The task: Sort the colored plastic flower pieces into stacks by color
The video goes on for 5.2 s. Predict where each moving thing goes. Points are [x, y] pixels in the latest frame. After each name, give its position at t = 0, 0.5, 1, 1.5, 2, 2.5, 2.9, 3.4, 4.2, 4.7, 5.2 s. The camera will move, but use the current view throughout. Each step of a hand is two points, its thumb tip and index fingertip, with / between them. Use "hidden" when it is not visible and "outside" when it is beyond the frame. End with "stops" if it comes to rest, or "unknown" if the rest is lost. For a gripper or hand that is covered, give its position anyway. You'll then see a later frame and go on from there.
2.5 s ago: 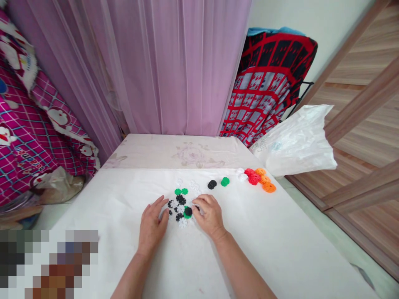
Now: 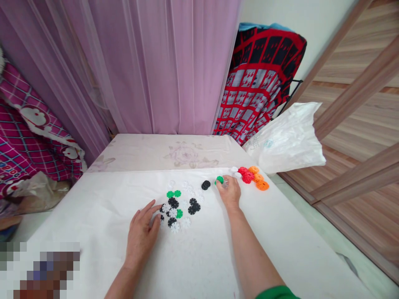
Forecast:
green flower piece: [170, 194] [170, 194] [170, 194] [170, 194] [170, 195] [174, 193] [226, 178] [222, 178] stops
black flower piece: [162, 208] [162, 208] hidden hidden hidden hidden [152, 208] stops
left hand: [158, 215]/[161, 206] [158, 215]/[161, 206] [158, 214]/[161, 206] [165, 216]/[167, 208] [166, 217]/[169, 209] [159, 216]/[163, 207] stops
right hand: [219, 181]/[222, 178] [216, 180]/[220, 176] [222, 181]/[224, 176] [178, 196]/[172, 193] [174, 197]/[169, 195] [175, 196]/[175, 192] [226, 180]/[226, 178] [222, 179]/[223, 178] [216, 180]/[220, 173] [219, 180]/[220, 175] [181, 198]/[177, 197]

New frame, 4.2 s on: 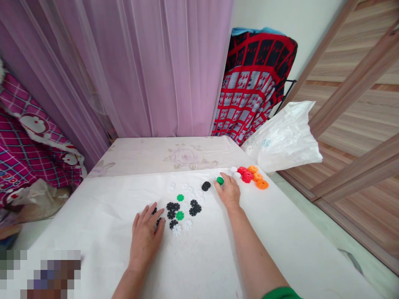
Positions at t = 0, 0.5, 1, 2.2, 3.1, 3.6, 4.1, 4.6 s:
green flower piece: [180, 198] [180, 198] [181, 198] [222, 178] [221, 180] [221, 180] hidden hidden
green flower piece: [180, 216] [180, 216] [180, 216] [180, 216] [180, 217] [182, 214] [223, 179] [221, 180]
right hand: [217, 181]/[220, 174] [219, 181]/[220, 175] [182, 200]/[178, 199] [221, 180]/[224, 171] [183, 218]/[178, 218] [185, 216]/[180, 208] [223, 181]/[225, 175] [210, 199]/[206, 199]

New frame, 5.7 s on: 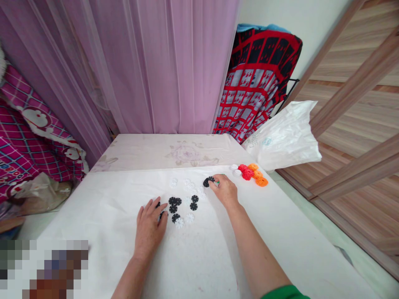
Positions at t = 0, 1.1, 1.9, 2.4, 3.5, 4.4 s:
black flower piece: [195, 199] [195, 198] [194, 201] [194, 201] [208, 180] [208, 180]
right hand: [211, 182]/[212, 179] [196, 202]/[194, 199] [201, 202]/[195, 198] [195, 206]/[194, 201] [212, 185]/[210, 181] [191, 212]/[190, 209]

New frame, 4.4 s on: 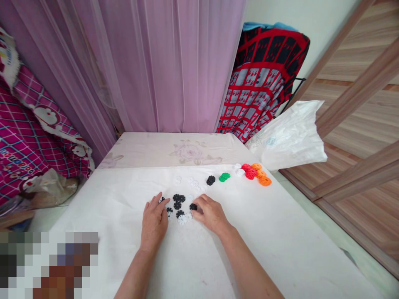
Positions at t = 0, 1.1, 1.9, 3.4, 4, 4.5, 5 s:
black flower piece: [193, 207] [211, 178] hidden hidden hidden hidden hidden
black flower piece: [182, 199] [182, 199] [211, 179] [212, 178] hidden hidden hidden
black flower piece: [176, 198] [176, 198] [176, 198] [179, 195] [214, 176] [211, 177] hidden
left hand: [162, 208]/[169, 199] [160, 206]/[166, 198] [162, 205]/[166, 198] [160, 204]/[164, 196] [159, 204]/[163, 196] [149, 203]/[151, 192] [153, 202]/[152, 191]
right hand: [195, 209]/[193, 206] [188, 200]/[184, 197] [211, 184]/[212, 180] [180, 199]/[181, 194] [215, 178]/[216, 176] [188, 192]/[184, 192] [162, 205]/[165, 199]

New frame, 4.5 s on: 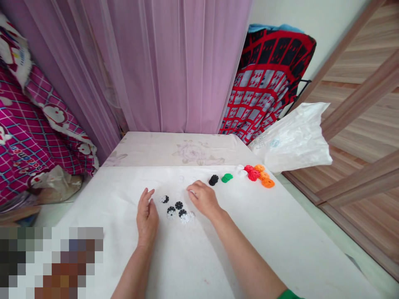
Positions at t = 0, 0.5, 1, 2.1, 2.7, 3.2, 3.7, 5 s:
black flower piece: [179, 205] [179, 205] [179, 205] [179, 204] [216, 178] [214, 178] [216, 178] hidden
black flower piece: [166, 199] [166, 199] [216, 176] [215, 178] hidden hidden hidden hidden
black flower piece: [183, 213] [183, 213] [183, 213] [183, 213] [183, 213] [183, 213] [183, 213] [216, 178]
left hand: [153, 201]/[154, 191] [156, 200]/[156, 189] [160, 200]/[161, 189] stops
right hand: [191, 192]/[187, 191] [165, 203]/[168, 198] [217, 178]/[218, 176] [178, 208]/[180, 203] [217, 181]/[219, 175] [216, 178]/[215, 177] [189, 226]/[184, 226] [219, 177]/[217, 179]

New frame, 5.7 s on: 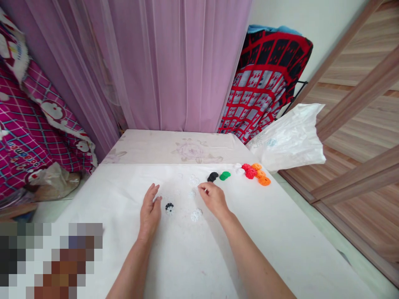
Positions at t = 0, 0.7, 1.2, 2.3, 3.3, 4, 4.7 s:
black flower piece: [170, 207] [173, 207] [216, 174] [213, 175] hidden hidden hidden
bunch of white flower pieces: [194, 189] [194, 189] [194, 189] [194, 189] [200, 198] [194, 202] [188, 200]
left hand: [159, 197]/[158, 187] [158, 197]/[157, 186] [159, 197]/[158, 187] [170, 201]/[168, 190] [197, 203]/[200, 195] [187, 209]/[181, 193] [165, 203]/[167, 193]
right hand: [201, 188]/[197, 189] [172, 213]/[171, 207] [217, 176]/[219, 173] [212, 187]/[210, 180] [205, 196]/[201, 184] [216, 223]/[209, 214] [204, 205]/[204, 201]

